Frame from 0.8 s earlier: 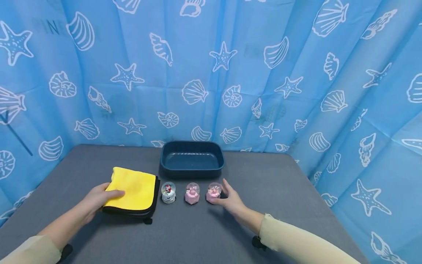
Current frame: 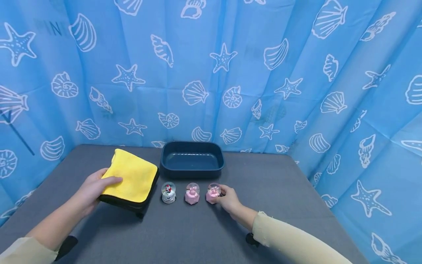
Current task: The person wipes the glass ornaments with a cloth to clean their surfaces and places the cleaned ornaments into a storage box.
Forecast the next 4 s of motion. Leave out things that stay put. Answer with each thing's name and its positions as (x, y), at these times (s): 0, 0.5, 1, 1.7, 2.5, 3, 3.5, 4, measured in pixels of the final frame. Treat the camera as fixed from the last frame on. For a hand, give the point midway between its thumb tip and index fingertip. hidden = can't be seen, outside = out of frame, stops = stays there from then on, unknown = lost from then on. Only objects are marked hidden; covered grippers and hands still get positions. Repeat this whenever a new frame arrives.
yellow cloth with black trim: (131, 180) (131, 175) (138, 173) (148, 169) (163, 164) (177, 160) (188, 156) (191, 167)
snow globe with pink base: (214, 193) (218, 188) (221, 182) (218, 175) (201, 174) (196, 173) (197, 175) hidden
left hand: (124, 176) (124, 172) (131, 169) (142, 165) (159, 163) (177, 162) (196, 165) (193, 159)
right hand: (217, 192) (221, 188) (222, 181) (218, 173) (203, 175) (198, 173) stops

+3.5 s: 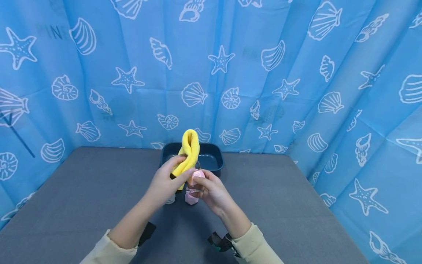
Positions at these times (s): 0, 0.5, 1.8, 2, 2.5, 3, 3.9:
yellow cloth with black trim: (187, 156) (190, 166) (175, 173) (178, 175) (178, 174) (177, 177) (176, 173)
left hand: (195, 164) (192, 159) (174, 155) (181, 157) (183, 162) (179, 162) (178, 161)

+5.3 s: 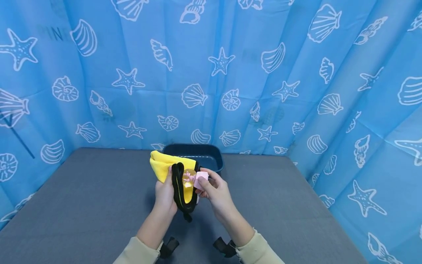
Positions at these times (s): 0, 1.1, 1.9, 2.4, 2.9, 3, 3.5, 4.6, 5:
yellow cloth with black trim: (175, 177) (184, 182) (186, 181) (185, 178) (189, 178) (188, 178) (183, 174) (185, 170) (182, 172)
snow globe with pink base: (196, 179) (202, 175) (205, 175) (207, 171) (207, 170) (207, 171) (209, 176) (203, 184) (205, 179)
left hand: (176, 165) (187, 169) (191, 174) (188, 169) (194, 170) (193, 170) (183, 166) (188, 166) (183, 165)
right hand: (203, 172) (210, 171) (206, 173) (214, 168) (208, 168) (208, 169) (215, 170) (201, 174) (205, 176)

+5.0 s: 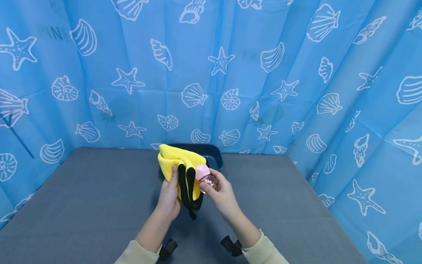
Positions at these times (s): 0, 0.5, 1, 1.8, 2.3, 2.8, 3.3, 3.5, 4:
snow globe with pink base: (205, 178) (204, 182) (199, 182) (205, 187) (201, 183) stops
left hand: (183, 165) (192, 167) (183, 165) (194, 168) (187, 166) stops
right hand: (205, 176) (201, 176) (200, 178) (198, 182) (196, 182) (199, 182) (201, 180) stops

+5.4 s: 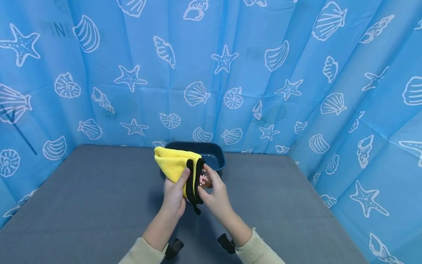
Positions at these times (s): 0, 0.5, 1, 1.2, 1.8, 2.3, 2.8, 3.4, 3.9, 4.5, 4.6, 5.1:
yellow cloth with black trim: (181, 170) (182, 173) (182, 172) (186, 172) (184, 176) (184, 175) (187, 171) stops
snow globe with pink base: (205, 179) (205, 179) (206, 172) (209, 176) (206, 178) (208, 174) (210, 173) (211, 177) (213, 174) (212, 172) (212, 174) (208, 174)
left hand: (188, 165) (183, 164) (181, 161) (190, 165) (188, 169) (186, 166) (196, 171) (192, 167) (200, 173) (192, 169) (196, 171) (193, 168)
right hand: (205, 175) (204, 178) (207, 174) (206, 175) (204, 178) (215, 169) (217, 168) (217, 170) (215, 171) (219, 165) (218, 164) (213, 170)

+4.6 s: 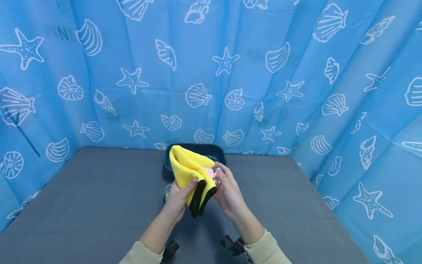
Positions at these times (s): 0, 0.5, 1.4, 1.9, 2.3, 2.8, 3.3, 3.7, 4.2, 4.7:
yellow cloth with black trim: (192, 175) (190, 175) (190, 175) (188, 176) (189, 175) (179, 177) (171, 176) (168, 176) stops
snow globe with pink base: (214, 175) (210, 175) (211, 176) (210, 175) (210, 176) (210, 171) (213, 163) (216, 160) (214, 157) (209, 157)
left hand: (198, 173) (195, 170) (195, 171) (192, 170) (196, 172) (180, 166) (170, 165) (168, 166) stops
right hand: (220, 166) (215, 171) (213, 173) (216, 168) (214, 168) (218, 162) (220, 156) (222, 152) (218, 152) (212, 153)

